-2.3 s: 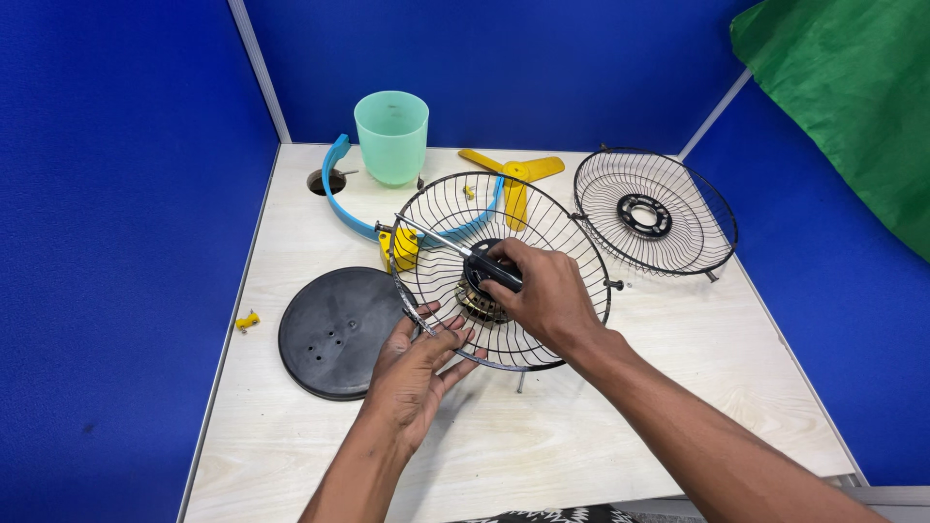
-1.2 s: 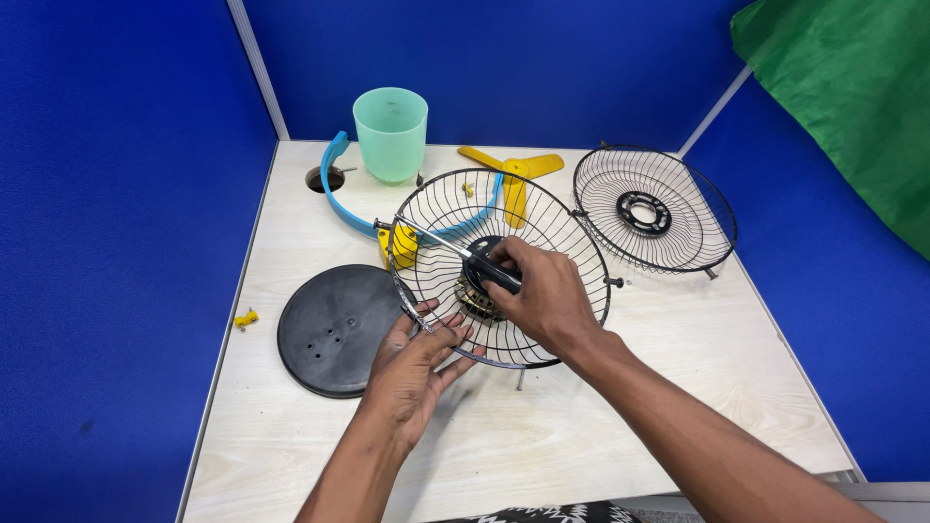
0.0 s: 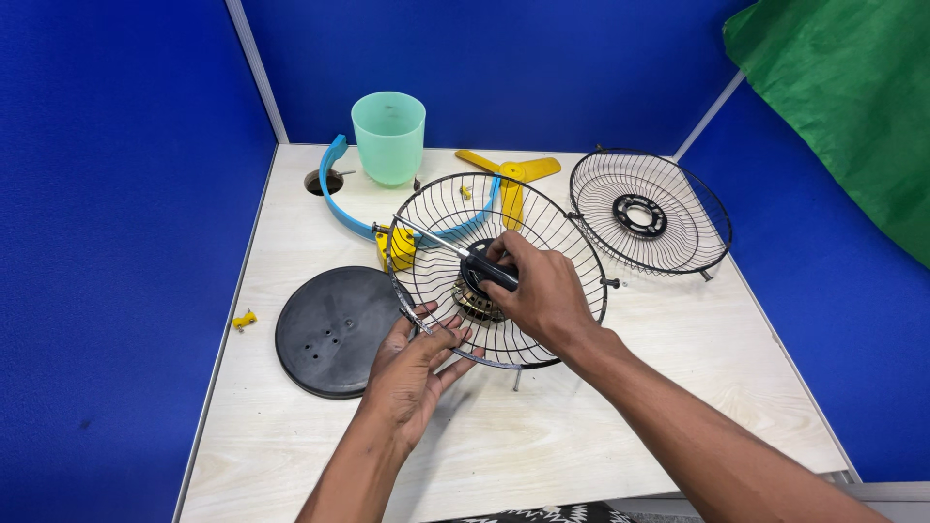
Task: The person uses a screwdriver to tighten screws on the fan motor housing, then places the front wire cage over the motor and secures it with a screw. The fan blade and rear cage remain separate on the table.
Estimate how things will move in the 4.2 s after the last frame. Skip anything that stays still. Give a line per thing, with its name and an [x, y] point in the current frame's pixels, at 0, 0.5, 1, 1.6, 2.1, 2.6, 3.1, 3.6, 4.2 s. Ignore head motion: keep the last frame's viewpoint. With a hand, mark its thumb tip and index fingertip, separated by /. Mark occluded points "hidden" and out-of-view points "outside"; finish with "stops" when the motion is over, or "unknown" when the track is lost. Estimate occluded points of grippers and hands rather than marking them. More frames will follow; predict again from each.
black-handled screwdriver: [461, 251] [460, 251] [456, 254] [459, 250] [460, 252] [457, 256] [461, 253] [462, 252] [513, 218]
left hand: [453, 331]/[442, 307] [452, 331]/[440, 308] [451, 331]/[438, 306] [453, 332]/[440, 308] [452, 331]/[438, 307] [450, 338]/[436, 313] [450, 337]/[435, 309] [451, 336]/[434, 311] [441, 316]/[425, 303]
right hand: [491, 288]/[494, 261] [494, 289]/[497, 260] [500, 291]/[491, 259] [489, 287]/[491, 256] [495, 289]/[493, 260] [494, 291]/[490, 254] [490, 290]/[492, 262] [492, 291]/[495, 265] [509, 257]/[522, 281]

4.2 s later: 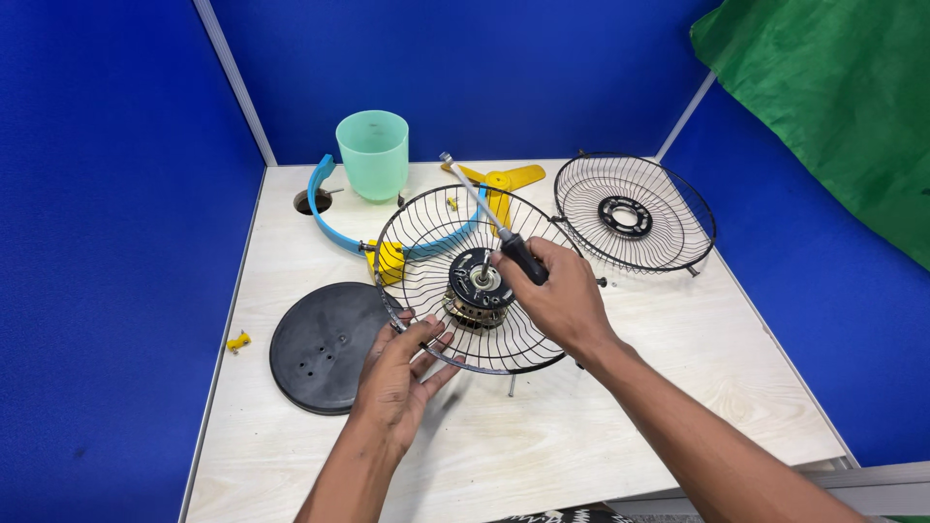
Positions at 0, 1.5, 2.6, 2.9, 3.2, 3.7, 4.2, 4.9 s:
black-handled screwdriver: [497, 224] [460, 267] [463, 261] [459, 261] [463, 260] [462, 264] [459, 264] [455, 272]
right hand: [496, 263]/[510, 285] [494, 305]/[491, 301] [486, 303]/[492, 297] [492, 301]/[493, 293] [497, 303]/[492, 277] [487, 302]/[490, 299] [483, 303]/[489, 298] [490, 304]/[490, 291]

